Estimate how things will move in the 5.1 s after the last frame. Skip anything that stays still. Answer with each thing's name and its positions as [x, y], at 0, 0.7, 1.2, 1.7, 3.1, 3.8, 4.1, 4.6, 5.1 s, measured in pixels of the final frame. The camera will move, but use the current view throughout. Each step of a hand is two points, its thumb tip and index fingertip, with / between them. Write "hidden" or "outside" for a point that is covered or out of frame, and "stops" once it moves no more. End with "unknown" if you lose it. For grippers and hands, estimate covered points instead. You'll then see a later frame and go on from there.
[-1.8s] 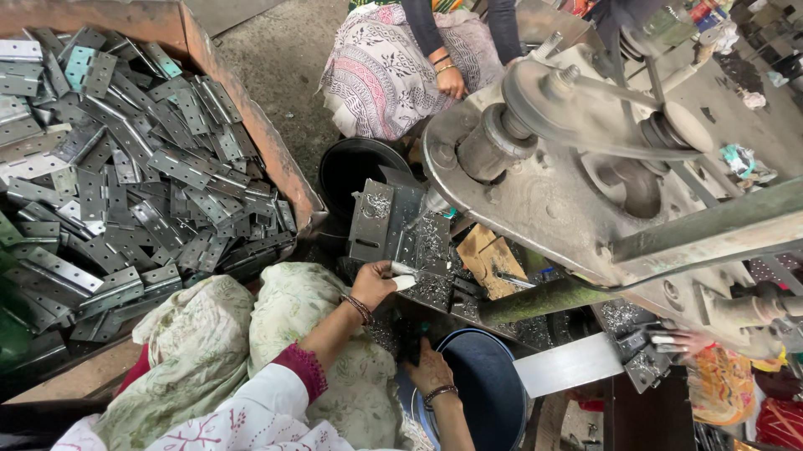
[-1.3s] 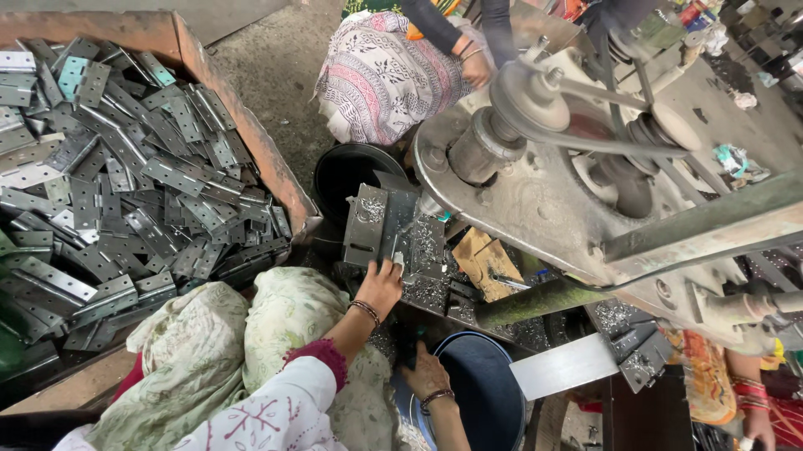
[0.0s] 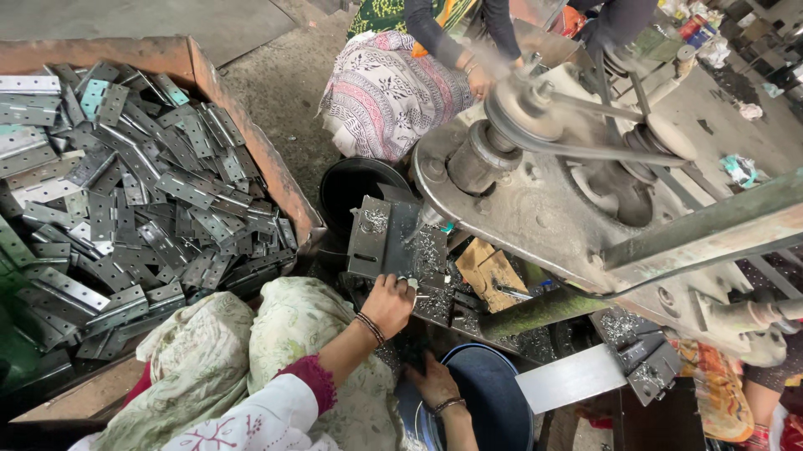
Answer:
steel butt hinge: [401, 251] [368, 249] [366, 213] [337, 209] [344, 218] [346, 212] [346, 208] [361, 194] [361, 194]
dark green drill press lever handle: [415, 353] [390, 317] [374, 295] [335, 313] [349, 306] [354, 304] [350, 312] hidden hidden
left hand: [405, 306]/[404, 292] [339, 235]/[338, 210] [356, 244]/[352, 236] [330, 242]/[328, 234] [334, 234]/[330, 227] [341, 225]/[338, 217] [343, 222]/[342, 217] [261, 200]/[258, 184] [138, 198]/[96, 194]
right hand: [397, 361]/[419, 338] [382, 257]/[384, 239] [364, 305]/[379, 276] [324, 322]/[346, 291] [342, 325]/[360, 299] [344, 324]/[358, 309] [342, 325]/[361, 299] [360, 311]/[377, 281] [363, 297]/[382, 272]

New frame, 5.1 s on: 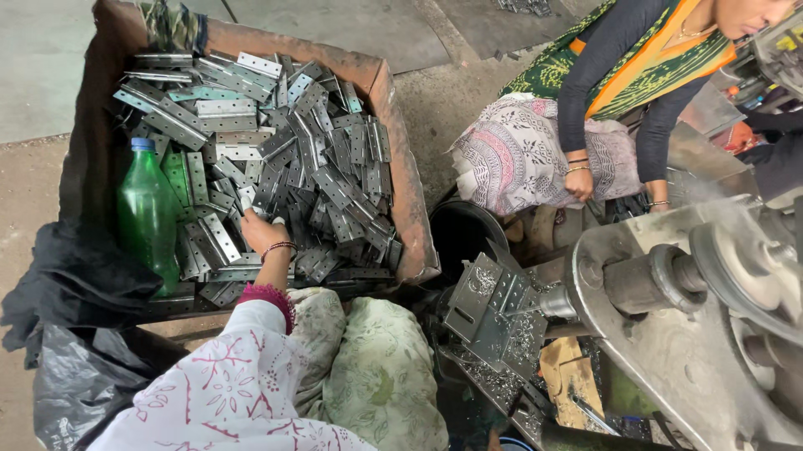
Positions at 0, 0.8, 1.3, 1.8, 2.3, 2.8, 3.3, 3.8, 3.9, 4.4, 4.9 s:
steel butt hinge: [247, 207] [496, 338] [491, 330] [509, 304] [515, 295] [517, 290] [514, 297] [516, 293] [515, 295] [511, 298] [512, 301]
dark green drill press lever handle: hidden [470, 437] [471, 438] [458, 449] [475, 445] [480, 442] [474, 442] [459, 442] [471, 443] [469, 446] outside
left hand: [280, 211]/[245, 194] [489, 368]/[505, 363] [481, 369]/[486, 354] [488, 355]/[497, 342] [496, 343]/[490, 328] [495, 331]/[491, 319] [497, 326]/[494, 313] [494, 323]/[494, 310] [497, 320]/[494, 311] [495, 313]/[494, 300] [499, 310]/[497, 300]
right hand: [452, 422]/[485, 398] outside/[484, 431] outside/[481, 441] outside/[476, 433] outside/[474, 435] outside/[479, 429] outside/[480, 430] outside/[480, 429] outside/[470, 431] [435, 443]/[476, 422] [441, 445]/[483, 427]

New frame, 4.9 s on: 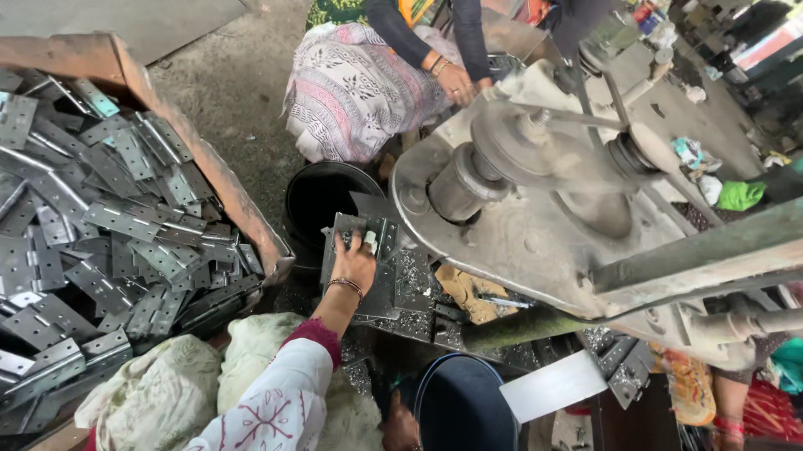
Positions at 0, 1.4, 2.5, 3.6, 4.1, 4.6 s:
steel butt hinge: [380, 244] [407, 310] [380, 256] [377, 249] [377, 246] [375, 242]
left hand: [371, 259]/[368, 250] [381, 298]/[396, 282] [372, 306]/[365, 293] [370, 284]/[364, 272] [372, 290]/[366, 278] [371, 277]/[367, 262]
right hand: [373, 401]/[403, 364] [411, 321]/[423, 306] [393, 413]/[408, 356] [375, 411]/[395, 371] [380, 412]/[402, 368] [379, 403]/[403, 367]

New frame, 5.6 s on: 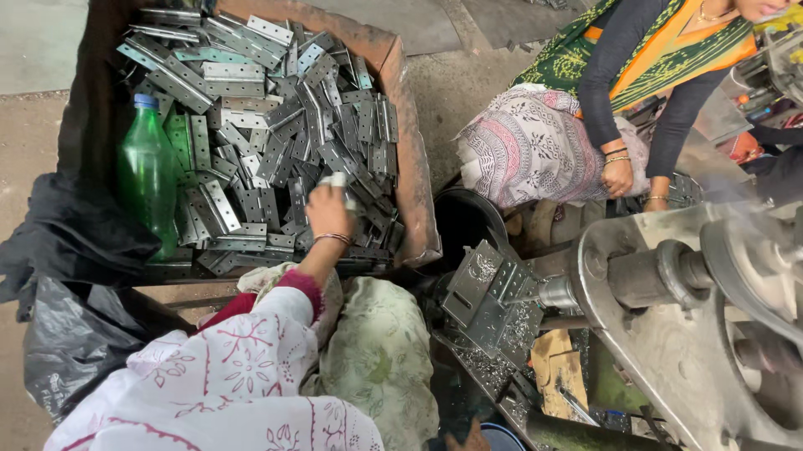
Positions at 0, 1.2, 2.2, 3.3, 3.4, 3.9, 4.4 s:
steel butt hinge: hidden [323, 237] [447, 272] [492, 312] [495, 311] [501, 290] [505, 286]
left hand: [356, 193]/[337, 164] [316, 228]/[308, 208] [443, 262]/[452, 232] [484, 336]/[484, 320] [486, 335]/[485, 320] [490, 324]/[486, 312] [496, 312]/[491, 299]
right hand: [433, 416]/[466, 391] [435, 430]/[466, 413] [432, 429]/[462, 413] [437, 437]/[467, 418] [432, 445]/[465, 420] [430, 439]/[458, 418] [423, 440]/[450, 423]

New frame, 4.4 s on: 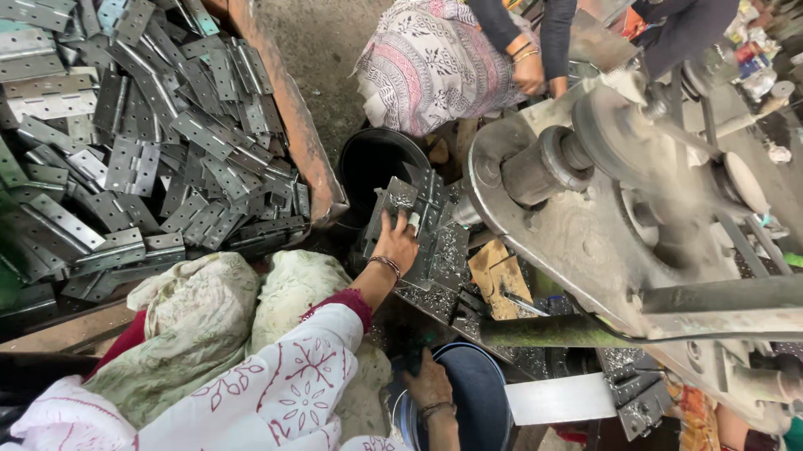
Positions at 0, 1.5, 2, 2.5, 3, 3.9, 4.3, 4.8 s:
steel butt hinge: [424, 215] [430, 209] [414, 248] [418, 234] [432, 274] [424, 224] [426, 221] [427, 218]
dark green drill press lever handle: [417, 355] [400, 359] [415, 352] [436, 340] [423, 348] [402, 359] [405, 361] [411, 358]
left hand: [421, 243]/[415, 232] [414, 240]/[413, 229] [398, 291]/[397, 280] [410, 284]/[417, 270] [403, 252]/[411, 225] [410, 267]/[408, 252] [414, 257]/[410, 246] [418, 242]/[413, 231]
right hand: [390, 378]/[412, 355] [385, 367]/[411, 347] [399, 368]/[423, 345] [417, 336]/[443, 311] [442, 283]/[455, 273] [389, 381]/[417, 349] [395, 375]/[420, 351] [389, 383]/[413, 355]

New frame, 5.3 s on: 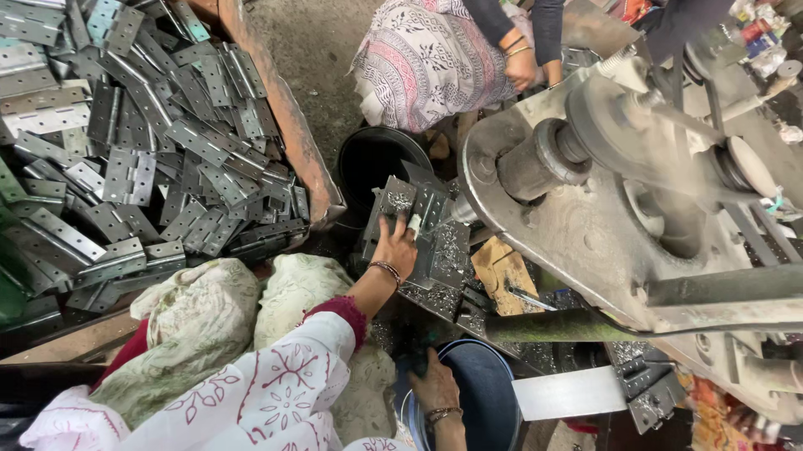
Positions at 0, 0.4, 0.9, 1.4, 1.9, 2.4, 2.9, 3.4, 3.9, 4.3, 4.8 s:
steel butt hinge: [129, 175] [129, 175] [129, 175] [91, 168] [364, 198] [416, 249] [422, 238] [425, 221] [426, 207] [427, 214] [433, 208]
dark green drill press lever handle: [422, 355] [408, 357] [418, 352] [428, 347] [421, 348] [420, 354] [419, 359] [425, 353] [422, 358] [407, 364] [408, 365]
left hand: [421, 250]/[413, 237] [418, 241]/[416, 225] [194, 147]/[145, 118] [107, 163]/[60, 147] [360, 208]/[374, 183] [416, 289]/[420, 270] [421, 271]/[421, 258] [417, 267]/[415, 254] [417, 254]/[414, 243] [419, 240]/[416, 232] [424, 232]/[421, 223]
right hand: [400, 380]/[421, 354] [398, 366]/[424, 340] [409, 354]/[434, 323] [410, 361]/[440, 329] [406, 363]/[432, 337] [408, 374]/[433, 347] [404, 378]/[426, 352] stops

